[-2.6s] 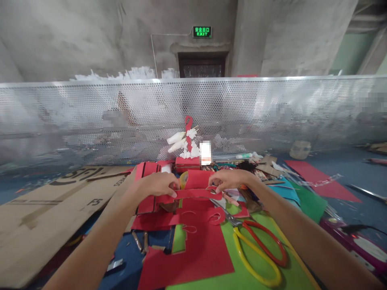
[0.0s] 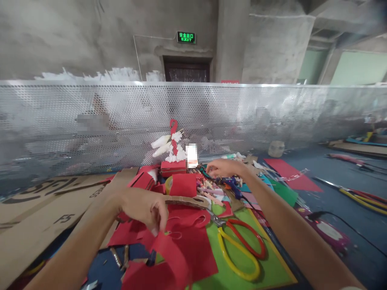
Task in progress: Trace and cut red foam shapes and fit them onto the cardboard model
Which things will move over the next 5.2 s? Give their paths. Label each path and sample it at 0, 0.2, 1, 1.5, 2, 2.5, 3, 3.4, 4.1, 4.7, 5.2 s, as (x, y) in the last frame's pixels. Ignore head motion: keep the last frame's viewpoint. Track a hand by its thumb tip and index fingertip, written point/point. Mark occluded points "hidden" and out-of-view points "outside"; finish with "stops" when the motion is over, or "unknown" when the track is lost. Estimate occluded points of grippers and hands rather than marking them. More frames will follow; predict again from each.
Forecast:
red foam strip with hooked end: (172, 252) (185, 242) (184, 221) stops
cardboard model with red box base: (167, 199) (167, 199) (158, 202) (156, 204) (148, 202) (138, 202) (139, 202) (139, 202) (143, 206) (148, 205) (149, 205)
left hand: (156, 238)/(160, 238) (156, 231)/(163, 234) (154, 218)/(156, 223) (156, 216)/(156, 221) (155, 204)/(153, 210) (151, 196)/(149, 202) (151, 196)/(149, 201) (151, 196)/(149, 201) (150, 197)/(158, 197) (153, 202)/(159, 199) (152, 206)/(158, 201)
right hand: (212, 175)/(207, 174) (211, 172)/(207, 172) (199, 163)/(192, 150) (199, 159)/(197, 151) (194, 152)/(197, 152) (194, 151)/(196, 151) (194, 154)/(196, 152) (195, 154)/(196, 153) (207, 160)/(207, 160) (215, 189)/(217, 190) (205, 192)/(205, 193)

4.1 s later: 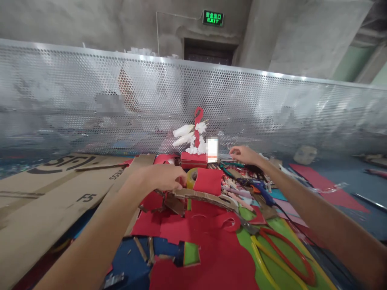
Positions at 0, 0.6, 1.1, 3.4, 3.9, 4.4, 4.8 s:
cardboard model with red box base: (173, 198) (176, 197) (176, 197) (173, 185) (174, 189) (173, 187) (176, 189)
blue hot glue gun: (262, 192) hidden hidden (275, 172) (229, 193) (226, 193) (223, 192)
left hand: (176, 188)/(183, 189) (178, 194)/(183, 192) (177, 198)/(182, 193) (164, 164)/(160, 161) (165, 173)/(158, 166) (168, 174)/(163, 164) (171, 177)/(165, 162)
right hand: (231, 156)/(231, 156) (247, 190)/(247, 191) (235, 191)/(233, 192) (271, 178)/(271, 193) (226, 200)/(226, 207) (223, 197)/(222, 210) (217, 196)/(220, 207)

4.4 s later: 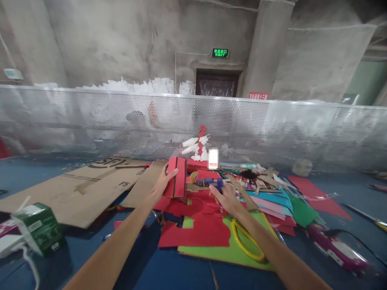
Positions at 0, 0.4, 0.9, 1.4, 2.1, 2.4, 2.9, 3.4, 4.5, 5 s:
blue hot glue gun: (214, 184) (212, 184) (210, 185) (211, 186) (211, 186) (211, 186) (215, 186) (216, 187) (224, 183) (208, 184)
right hand: (211, 185)/(212, 197) (207, 185)/(210, 195) (206, 188)/(209, 194) (205, 188)/(207, 191) (207, 189)/(210, 191) (208, 189)/(210, 191) (212, 189)/(213, 190) (211, 190)/(213, 192) (218, 186)/(219, 188) (204, 187)/(207, 186)

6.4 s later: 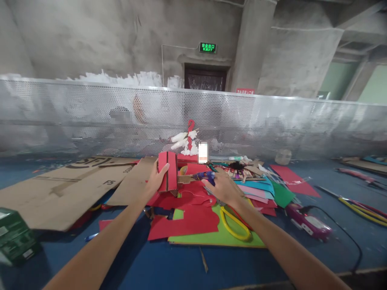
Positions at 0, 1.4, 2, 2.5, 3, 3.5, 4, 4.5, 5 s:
blue hot glue gun: (208, 176) (214, 175) (219, 174) (222, 176) (237, 177) (232, 177) (227, 176) (236, 177) (236, 177)
right hand: (205, 180)/(207, 179) (212, 178)/(214, 178) (215, 178)/(218, 178) (218, 180)/(220, 181) (232, 180)/(236, 188) (228, 180)/(232, 186) (224, 179)/(228, 183) (231, 181)/(238, 190) (232, 181)/(239, 190)

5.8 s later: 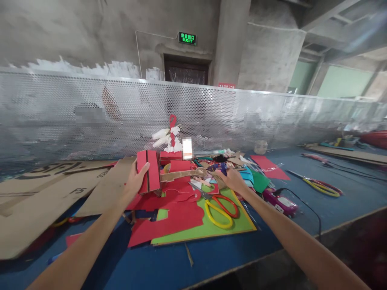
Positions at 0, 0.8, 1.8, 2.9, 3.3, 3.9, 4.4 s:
blue hot glue gun: (220, 168) (218, 166) (213, 166) (215, 167) (220, 171) (191, 171) (182, 175)
right hand: (217, 171)/(221, 177) (214, 170)/(220, 177) (210, 170)/(215, 175) (211, 170)/(215, 176) (217, 174)/(223, 182) (189, 175)/(193, 175) (180, 179)/(186, 181)

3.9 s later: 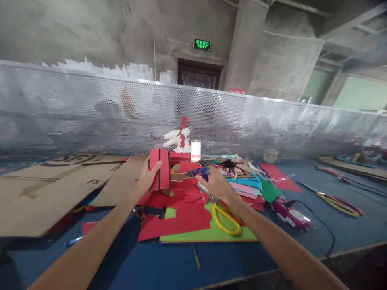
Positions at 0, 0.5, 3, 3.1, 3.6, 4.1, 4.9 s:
red foam strip with hooked end: (187, 196) (187, 196) (187, 196) (187, 196) (187, 196) (186, 187) (183, 173)
blue hot glue gun: (201, 172) (192, 176) (231, 175) (230, 176) (228, 180) (229, 189) (229, 189)
left hand: (160, 161)/(155, 154) (160, 162)/(155, 155) (149, 158)/(151, 158) (151, 159)/(151, 157) (153, 158)/(152, 155) (152, 159)/(151, 157) (156, 161)/(155, 157)
right hand: (198, 176)/(201, 177) (189, 179)/(195, 182) (226, 182)/(235, 187) (226, 184)/(233, 186) (225, 179)/(230, 178) (171, 211)/(172, 204) (188, 180)/(188, 177)

